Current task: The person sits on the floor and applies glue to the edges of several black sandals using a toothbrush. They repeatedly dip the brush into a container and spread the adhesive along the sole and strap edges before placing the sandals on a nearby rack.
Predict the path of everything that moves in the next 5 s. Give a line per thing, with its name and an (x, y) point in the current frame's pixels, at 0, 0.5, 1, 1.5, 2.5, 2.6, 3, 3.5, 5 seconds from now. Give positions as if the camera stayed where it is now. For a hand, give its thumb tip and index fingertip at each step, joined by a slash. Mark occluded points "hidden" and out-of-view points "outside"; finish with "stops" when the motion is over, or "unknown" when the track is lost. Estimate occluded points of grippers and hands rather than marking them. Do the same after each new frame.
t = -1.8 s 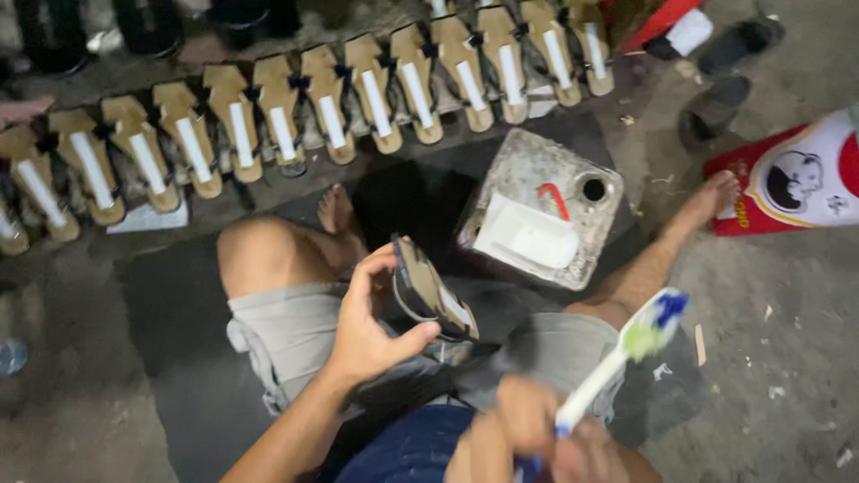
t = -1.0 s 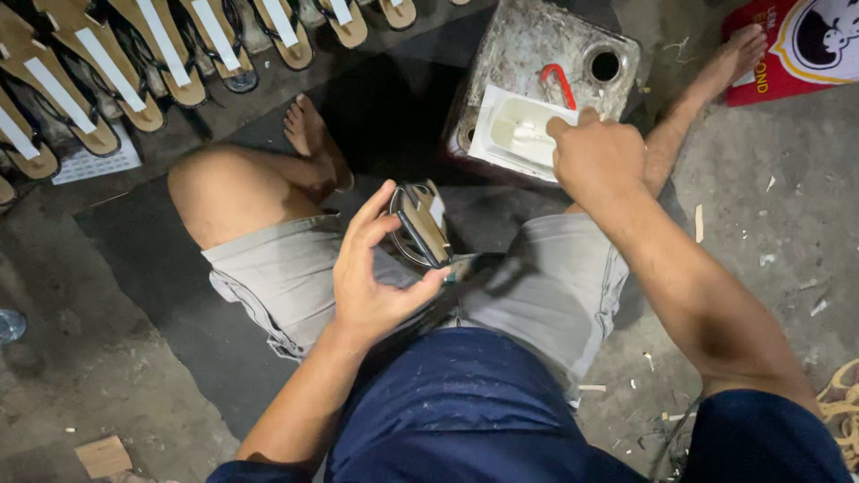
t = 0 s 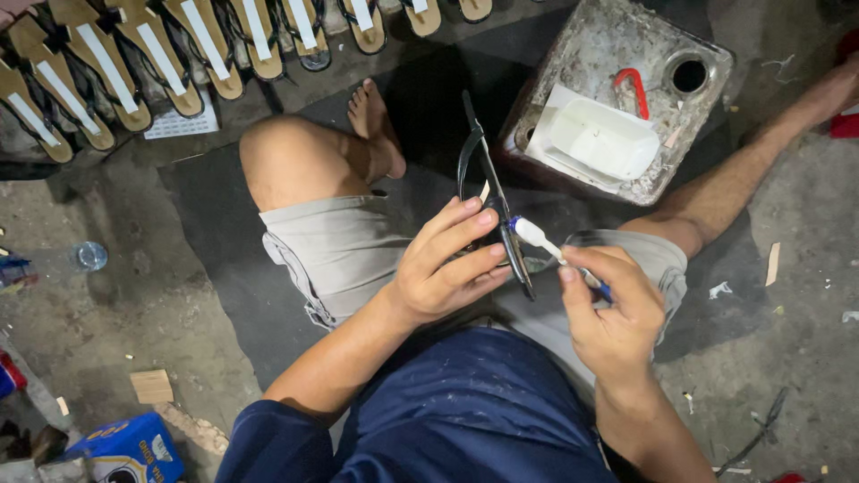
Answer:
white and blue toothbrush: (558, 255) (556, 277) (551, 280) (557, 278) (565, 285) (565, 286) (569, 300) (599, 342) (549, 271)
black sandal with tan underside: (495, 195) (502, 199) (508, 210) (526, 258) (534, 279) (533, 283) (532, 290) (536, 301) (510, 277)
left hand: (512, 265)/(499, 248) (510, 268)/(495, 249) (514, 274)/(497, 249) (515, 316)/(500, 241) (515, 347)/(513, 216) (510, 346)/(513, 213) (503, 339)/(512, 215) (495, 319)/(508, 208) (480, 237)/(498, 179)
right hand: (564, 267)/(572, 253) (566, 281)/(572, 268) (557, 291)/(566, 277) (562, 284)/(575, 273) (576, 284)/(586, 274) (576, 284)/(586, 275) (579, 294)/(590, 284) (613, 330)/(609, 311) (561, 273)/(566, 264)

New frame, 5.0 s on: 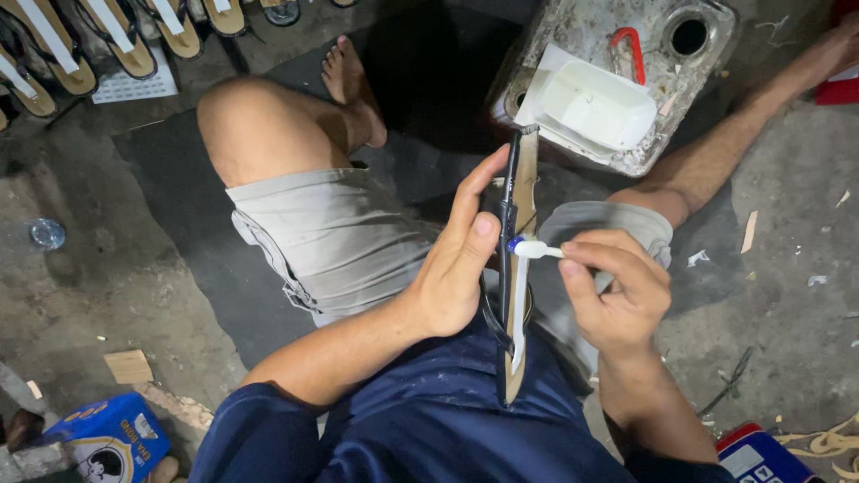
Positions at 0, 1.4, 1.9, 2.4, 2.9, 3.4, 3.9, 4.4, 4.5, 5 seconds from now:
white and blue toothbrush: (554, 252) (554, 262) (566, 241) (604, 292) (580, 254) (609, 93) (624, 205) (591, 210) (582, 223) (565, 252)
black sandal with tan underside: (517, 262) (514, 266) (522, 287) (493, 178) (503, 138) (487, 173) (526, 176) (556, 183) (551, 183) (540, 171)
left hand: (487, 219)/(502, 153) (479, 228)/(486, 162) (490, 235)/(520, 182) (419, 147)/(440, 83) (449, 189)/(530, 174) (444, 185)/(501, 196) (474, 190)/(529, 201) (500, 213)/(550, 234) (495, 216)/(545, 226) (494, 213)/(533, 162)
right hand: (566, 254)/(572, 245) (568, 266)/(575, 257) (579, 241)/(584, 233) (548, 305)/(543, 265) (534, 263)/(536, 231) (625, 111)/(626, 97) (628, 214)/(628, 192) (599, 215)/(606, 204) (590, 227)/(596, 217) (577, 258)/(582, 246)

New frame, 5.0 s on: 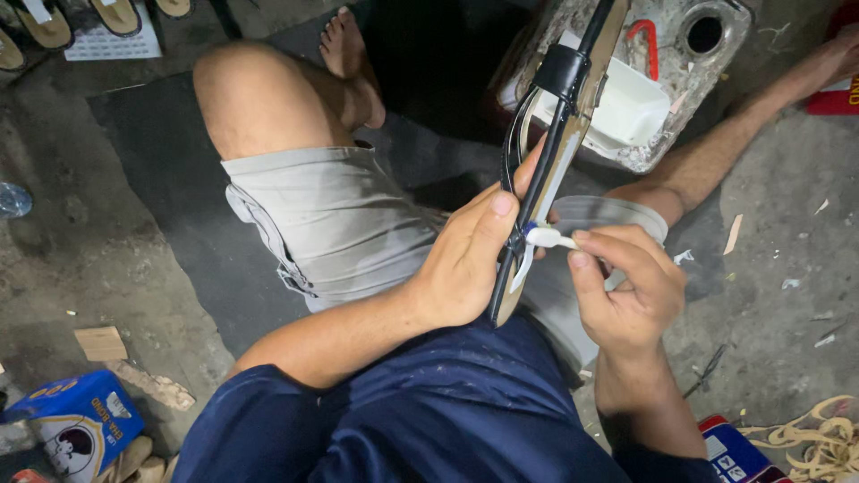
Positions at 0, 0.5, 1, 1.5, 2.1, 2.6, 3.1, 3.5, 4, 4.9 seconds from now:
white and blue toothbrush: (568, 241) (569, 244) (558, 275) (570, 265) (550, 274) (548, 282) (582, 314) (679, 257) (618, 73) (558, 239)
black sandal with tan underside: (553, 154) (554, 156) (535, 144) (541, 145) (537, 141) (536, 141) (538, 170) (557, 172) (507, 174) (526, 176)
left hand: (503, 196)/(544, 145) (508, 197)/(546, 139) (489, 184)/(524, 116) (503, 190)/(537, 131) (494, 182)/(527, 120) (494, 170)/(545, 161) (490, 157)/(518, 154) (546, 216)/(527, 183) (514, 201)/(487, 165) (512, 210)/(507, 231)
right hand: (578, 248)/(586, 236) (574, 247)/(586, 240) (566, 272)/(576, 265) (585, 272)/(591, 261) (558, 275)/(570, 267) (559, 279)/(570, 276) (556, 239)/(591, 242) (602, 222)/(637, 217) (634, 90)/(629, 80) (568, 251)/(573, 235)

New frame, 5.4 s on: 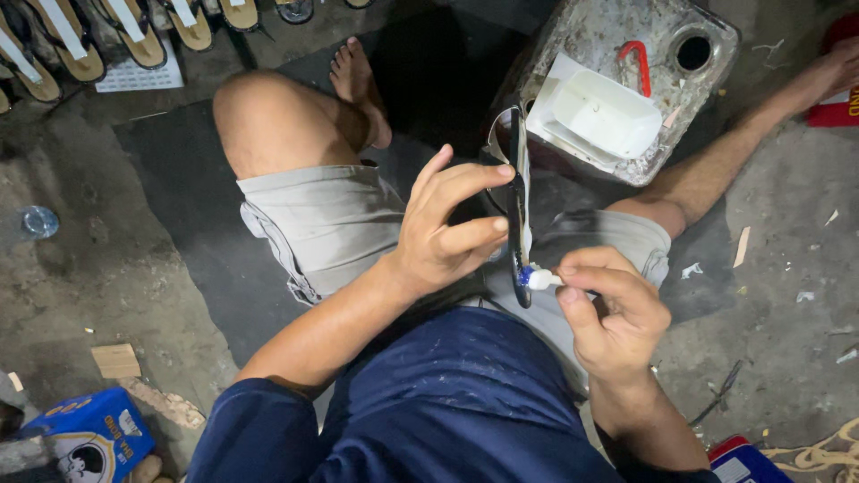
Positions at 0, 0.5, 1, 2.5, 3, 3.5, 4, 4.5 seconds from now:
white and blue toothbrush: (556, 280) (572, 253) (617, 157) (599, 217) (598, 211) (588, 231) (582, 230) (570, 270)
black sandal with tan underside: (518, 204) (531, 208) (518, 241) (507, 262) (517, 263) (517, 264) (518, 267) (519, 256)
left hand: (509, 230)/(498, 221) (527, 252)/(507, 178) (501, 231)/(528, 159) (503, 210)/(519, 218) (504, 226)/(517, 240) (502, 218)/(519, 227) (505, 216)/(523, 228) (502, 210)/(526, 216)
right hand: (562, 285)/(568, 273) (579, 261)/(587, 247) (618, 176)/(633, 159) (622, 222)/(628, 209) (620, 215)/(625, 208) (603, 230)/(611, 227) (602, 228)/(609, 225) (588, 268)/(595, 260)

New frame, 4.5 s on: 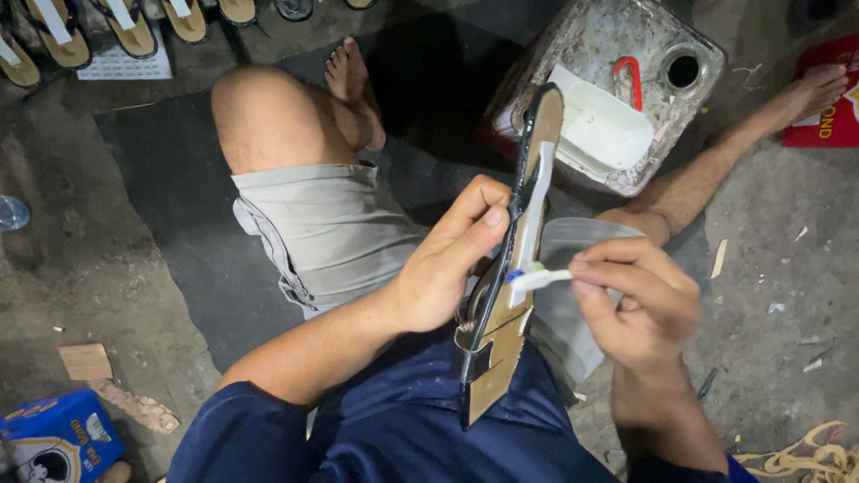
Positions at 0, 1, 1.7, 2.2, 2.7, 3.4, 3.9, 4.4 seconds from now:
white and blue toothbrush: (561, 275) (571, 234) (547, 264) (539, 290) (532, 298) (643, 178) (825, 77) (641, 15)
black sandal with tan underside: (513, 262) (509, 217) (518, 213) (518, 199) (513, 197) (475, 158) (553, 153) (469, 187)
left hand: (497, 216)/(519, 222) (489, 196)/(514, 161) (500, 207)/(512, 158) (495, 194)/(512, 145) (488, 175)/(502, 131) (434, 187)/(454, 128) (430, 258)/(395, 233) (374, 235)/(298, 180)
right hand: (578, 273)/(585, 265) (579, 239)/(581, 226) (557, 267)/(563, 261) (549, 287)/(555, 278) (544, 291)/(553, 284) (594, 238)/(570, 185) (725, 141)/(715, 143) (540, 128)/(594, 113)

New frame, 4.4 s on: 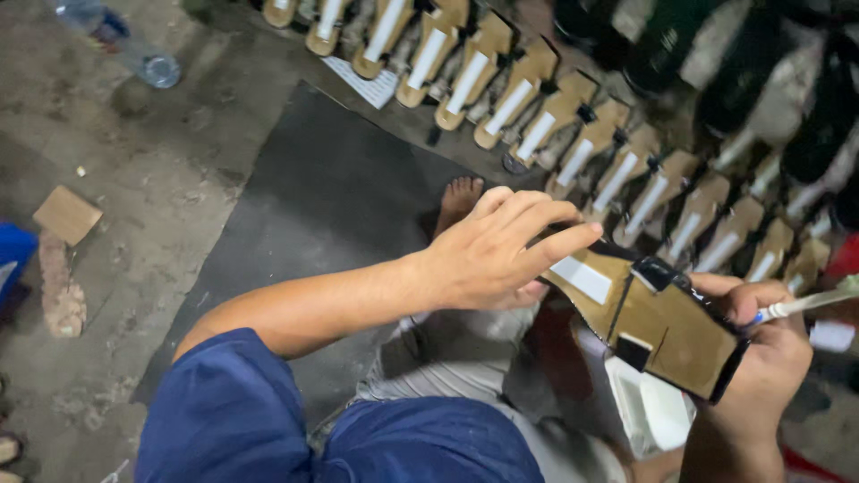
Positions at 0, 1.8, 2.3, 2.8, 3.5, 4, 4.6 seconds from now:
white and blue toothbrush: (799, 305) (629, 336) (633, 370) (675, 396) (668, 350) (662, 409) (640, 382)
black sandal with tan underside: hidden hidden outside (682, 323) (588, 330) (617, 314) (622, 339)
left hand: (537, 285)/(594, 228) outside (490, 36)/(500, 56) (592, 337)/(601, 338) (576, 353)/(591, 287) (577, 349)/(608, 303) (567, 379)/(618, 354)
right hand: (689, 312)/(728, 330) (583, 329)/(599, 336) (603, 348)/(613, 358) (601, 396)/(632, 388) (671, 374)/(672, 362) (665, 426)/(668, 415) (633, 394)/(651, 392)

